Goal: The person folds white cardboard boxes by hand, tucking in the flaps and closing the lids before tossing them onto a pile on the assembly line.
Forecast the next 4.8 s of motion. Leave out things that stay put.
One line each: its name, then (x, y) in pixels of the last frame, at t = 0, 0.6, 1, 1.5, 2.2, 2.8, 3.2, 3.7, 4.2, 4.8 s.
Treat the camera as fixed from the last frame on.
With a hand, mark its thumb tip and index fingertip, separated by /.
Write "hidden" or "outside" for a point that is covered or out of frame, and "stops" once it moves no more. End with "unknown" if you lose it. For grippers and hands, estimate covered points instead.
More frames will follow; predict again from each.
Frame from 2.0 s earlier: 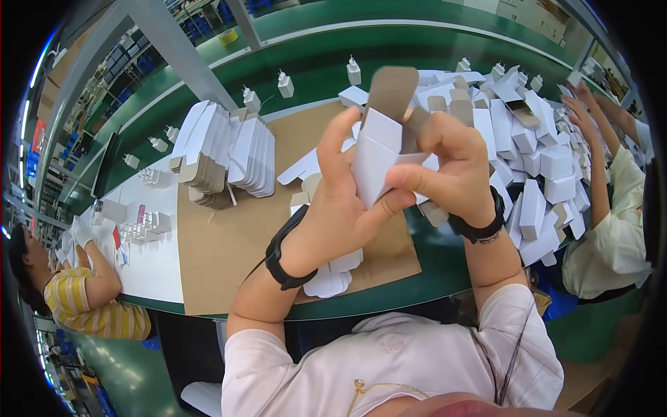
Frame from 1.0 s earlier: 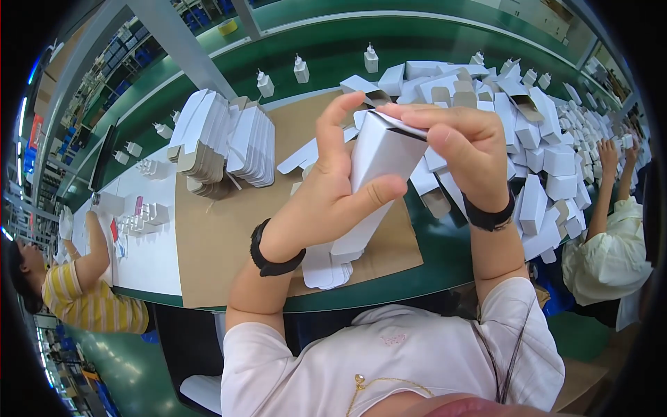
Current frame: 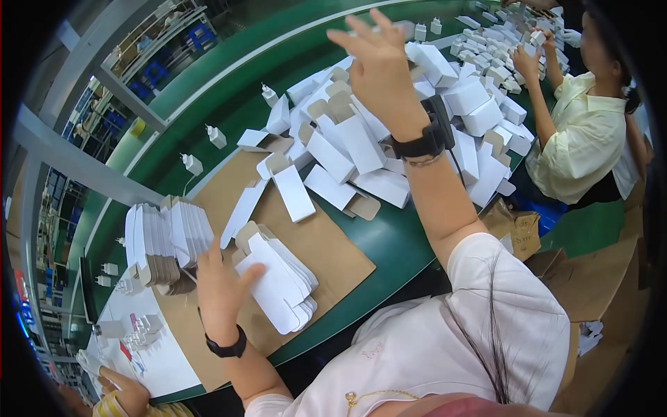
white cardboard box: (273, 279) (251, 284) (250, 238) (259, 231) (255, 195) (266, 222) (263, 227) (244, 222) (406, 55) (386, 88)
white cardboard box: hidden hidden hidden hidden hidden hidden hidden hidden (276, 281) (254, 254)
left hand: (256, 266)/(215, 239) (233, 275)/(213, 255) (229, 214)/(222, 220) (236, 197)/(229, 206) (278, 206)/(230, 187) (245, 207)/(226, 184) (253, 225)/(214, 181) (259, 223)/(200, 184) (262, 269)/(226, 239) (220, 225)/(189, 208)
right hand: (357, 53)/(333, 36) (291, 149)/(276, 126) (259, 233)/(218, 196) (245, 187)/(242, 166) (256, 212)/(262, 189) (254, 191)/(246, 190) (256, 200)/(238, 180) (250, 216)/(224, 199) (324, 75)/(311, 57) (255, 241)/(223, 210)

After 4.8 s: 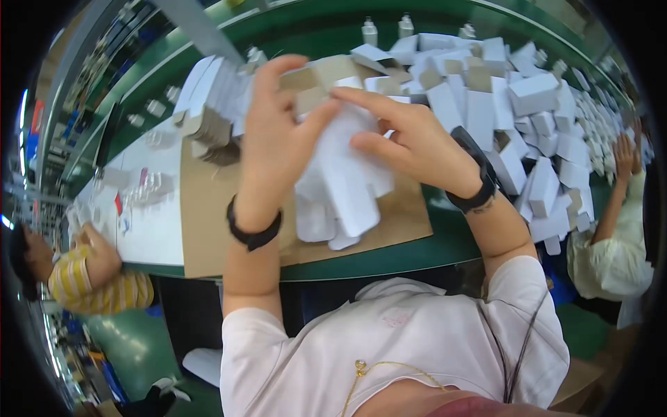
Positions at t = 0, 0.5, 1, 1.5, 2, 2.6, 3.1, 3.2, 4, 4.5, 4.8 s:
white cardboard box: (344, 156) (374, 112) (364, 123) (363, 146) (358, 143) (545, 54) hidden hidden hidden hidden hidden
white cardboard box: hidden hidden hidden hidden hidden (316, 176) (344, 155) (341, 156) (373, 145) (360, 113) (364, 109)
left hand: (327, 108)/(299, 73) (397, 138)/(350, 61) (389, 129)/(332, 55) (369, 109)/(343, 76) (385, 123)/(342, 74) (312, 164)/(299, 113) (338, 100)/(301, 66) (333, 103)/(298, 71) (346, 115)/(322, 90) (366, 124)/(344, 137) (373, 126)/(352, 136)
right hand: (359, 143)/(343, 94) (385, 107)/(392, 95) (407, 97)/(383, 68) (403, 106)/(378, 78) (388, 116)/(371, 87) (431, 74)/(429, 56) (357, 131)/(347, 89) (355, 136)/(343, 98) (376, 104)/(375, 72) (370, 106)/(365, 65) (370, 116)/(374, 85)

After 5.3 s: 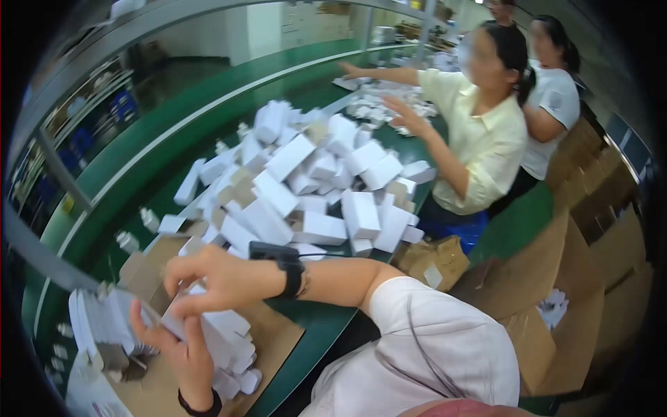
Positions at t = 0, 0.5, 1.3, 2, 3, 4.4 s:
white cardboard box: (177, 313) (162, 312) (137, 317) (129, 322) (121, 343) (111, 358)
white cardboard box: hidden hidden hidden (388, 104) (521, 12) (458, 0)
left hand: (189, 311)/(140, 290) (161, 303)/(109, 282) (126, 304)/(87, 288) (120, 312)/(83, 297) (106, 333)/(72, 319) (100, 353)/(65, 333)
right hand: (182, 309)/(184, 291) (185, 296)/(156, 248) (386, 121)/(386, 105) (403, 104)/(376, 91) (509, 21)/(535, 10) (449, 10)/outside

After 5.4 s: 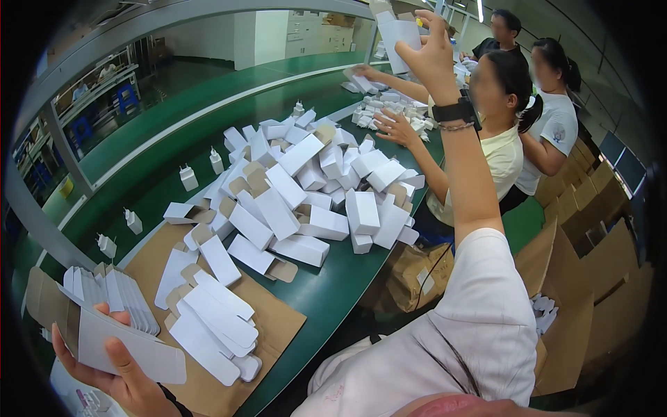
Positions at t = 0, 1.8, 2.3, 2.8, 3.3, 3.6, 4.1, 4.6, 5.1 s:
white cardboard box: (113, 342) (146, 320) (186, 326) (197, 314) (145, 325) (146, 350) (193, 321) (155, 267) (164, 264)
left hand: (103, 337)/(60, 315) (117, 314)/(65, 282) (201, 356)/(93, 284) (230, 320)/(145, 241) (137, 337)/(116, 271) (153, 383)/(94, 286) (199, 365)/(136, 267) (196, 285)/(104, 238) (192, 269)/(126, 228)
right hand: (398, 44)/(417, 13) (582, 203)/(587, 157) (219, 328)/(173, 261) (225, 321)/(198, 264) (445, 255)/(445, 251) (422, 275)/(417, 276) (222, 352)/(184, 297) (173, 256)/(150, 232) (176, 244)/(156, 206)

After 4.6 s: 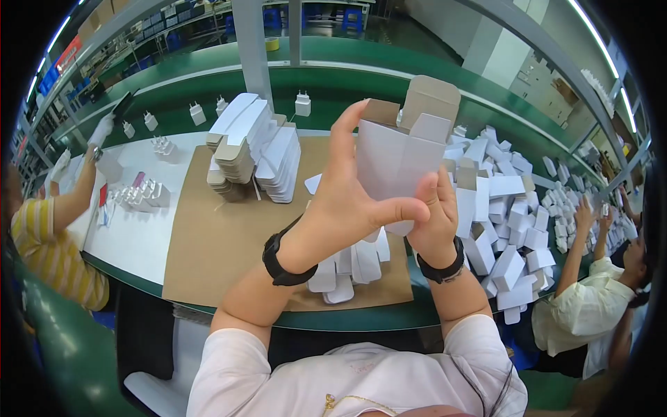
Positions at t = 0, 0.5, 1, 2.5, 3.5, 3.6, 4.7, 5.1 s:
white cardboard box: (399, 167) (402, 171) (410, 197) (473, 147) hidden hidden hidden hidden
white cardboard box: hidden hidden hidden (349, 246) (385, 173) (386, 172) (373, 189) (416, 165)
left hand: (426, 209)/(368, 106) (429, 196)/(399, 119) (424, 190)/(404, 140) (381, 200)/(342, 135) (398, 196)/(379, 142) (402, 197)/(380, 139) (403, 199)/(367, 138) (391, 214)/(349, 132)
right hand: (426, 175)/(411, 141) (424, 167)/(421, 127) (449, 166)/(426, 150) (483, 153)/(491, 128) (391, 180)/(396, 172) (394, 179)/(399, 172) (410, 174)/(395, 156) (436, 166)/(438, 139)

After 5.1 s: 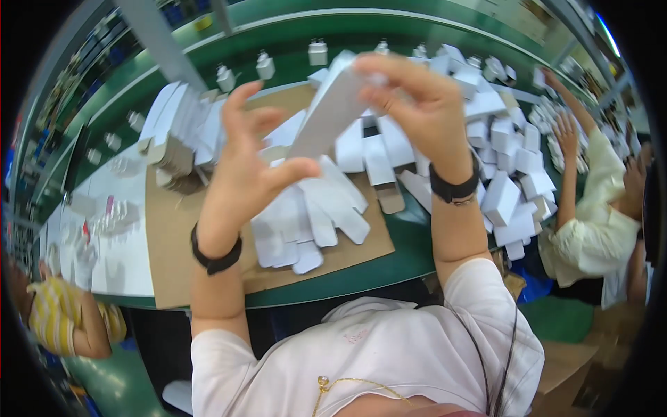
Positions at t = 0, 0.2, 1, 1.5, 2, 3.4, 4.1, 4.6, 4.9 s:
white cardboard box: (331, 106) (531, 81) hidden hidden hidden hidden hidden hidden hidden
white cardboard box: hidden (278, 208) (316, 116) (318, 148) (316, 129) hidden hidden hidden hidden
white cardboard box: hidden hidden hidden hidden hidden (315, 109) (318, 115) (310, 143) (306, 145)
left hand: (323, 172)/(256, 91) (288, 201)/(250, 160) (333, 140)/(306, 100) (328, 124)/(303, 97) (337, 142)/(291, 87) (319, 116)/(293, 118) (325, 132)/(308, 118) (325, 122)/(301, 92) (310, 116)/(289, 88)
right hand: (369, 100)/(363, 66) (462, 60)/(470, 45) (325, 118)/(332, 109) (338, 102)/(317, 91) (341, 111)/(325, 90) (322, 124)/(324, 102) (325, 116)/(327, 95) (333, 106)/(320, 92) (348, 108)/(332, 100)

